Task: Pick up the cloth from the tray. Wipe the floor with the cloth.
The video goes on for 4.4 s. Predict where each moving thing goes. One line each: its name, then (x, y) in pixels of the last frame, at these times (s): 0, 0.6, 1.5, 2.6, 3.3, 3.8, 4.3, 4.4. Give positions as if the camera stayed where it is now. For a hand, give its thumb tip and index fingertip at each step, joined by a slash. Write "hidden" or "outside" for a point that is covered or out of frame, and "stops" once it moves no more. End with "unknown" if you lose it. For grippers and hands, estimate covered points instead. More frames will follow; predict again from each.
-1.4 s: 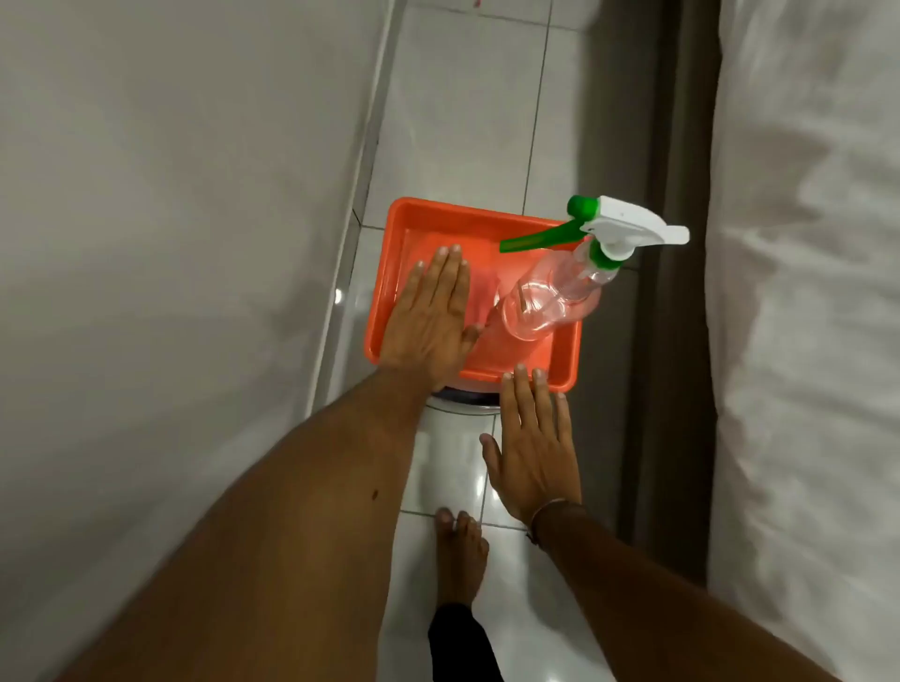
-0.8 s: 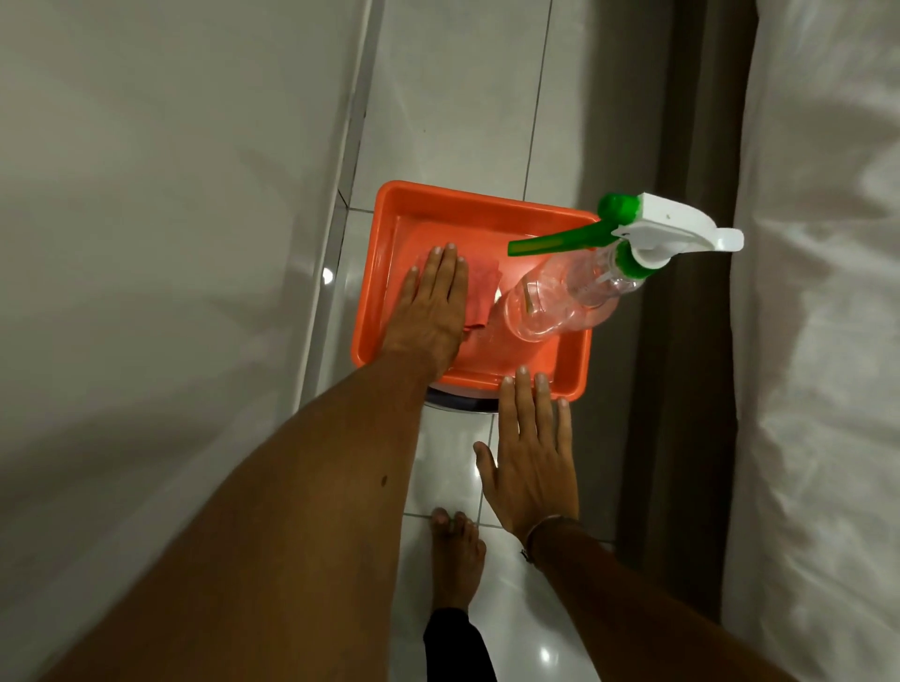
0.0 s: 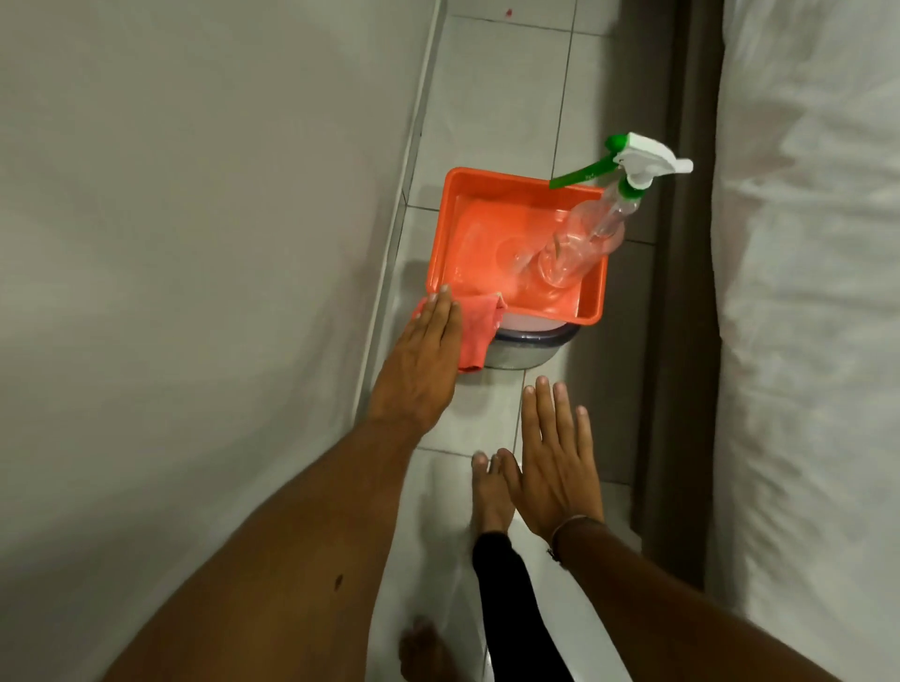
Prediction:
red-pink folded cloth: (461, 328) (418, 500) (402, 469) (384, 467) (378, 500) (388, 435) (371, 524) (374, 510)
left hand: (440, 348)/(447, 299) (406, 507)/(407, 465) (419, 470)/(408, 438) (395, 463)/(384, 435) (390, 487)/(380, 461) (398, 429)/(385, 404) (383, 511)/(364, 488) (386, 496)/(367, 475)
right hand: (510, 445)/(539, 391) (474, 562)/(498, 510) (457, 487)/(475, 455) stops

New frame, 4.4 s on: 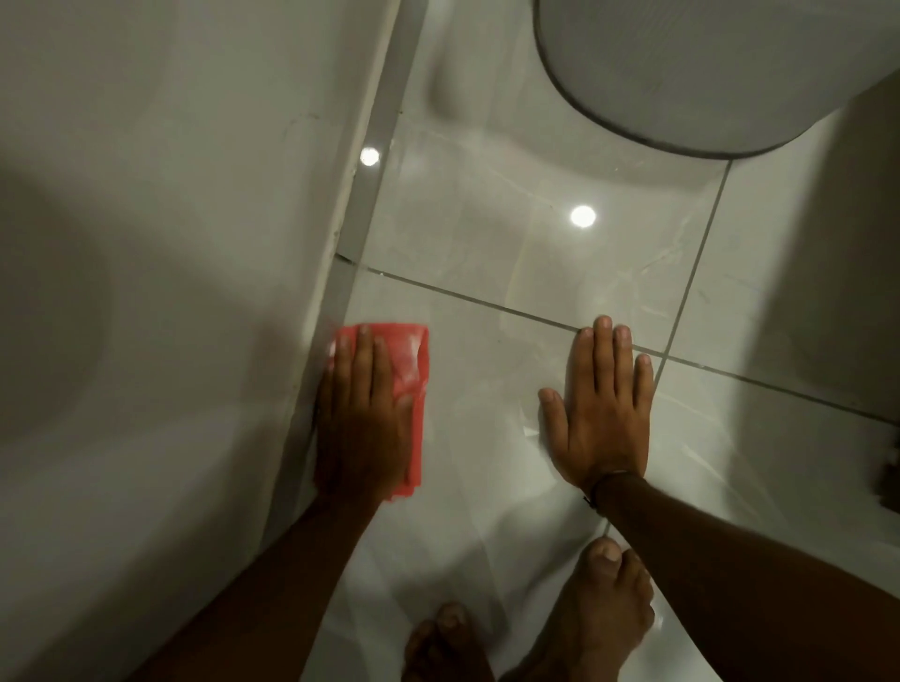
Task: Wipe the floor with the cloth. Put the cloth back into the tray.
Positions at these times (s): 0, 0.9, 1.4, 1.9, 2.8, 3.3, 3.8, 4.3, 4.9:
red-pink folded cloth: (378, 406) (365, 457) (424, 242) (363, 458) (384, 406) (388, 392) outside hidden outside
left hand: (404, 383)/(369, 340) (389, 442)/(369, 390) (457, 219)/(423, 169) (390, 440)/(369, 389) (422, 399)/(387, 340) (392, 407)/(381, 341) (715, 105)/outside unknown
right hand: (554, 385)/(597, 329) (553, 385)/(596, 328) (553, 384)/(597, 328) (552, 384)/(597, 328) (555, 383)/(599, 328) (564, 391)/(612, 333) outside unknown

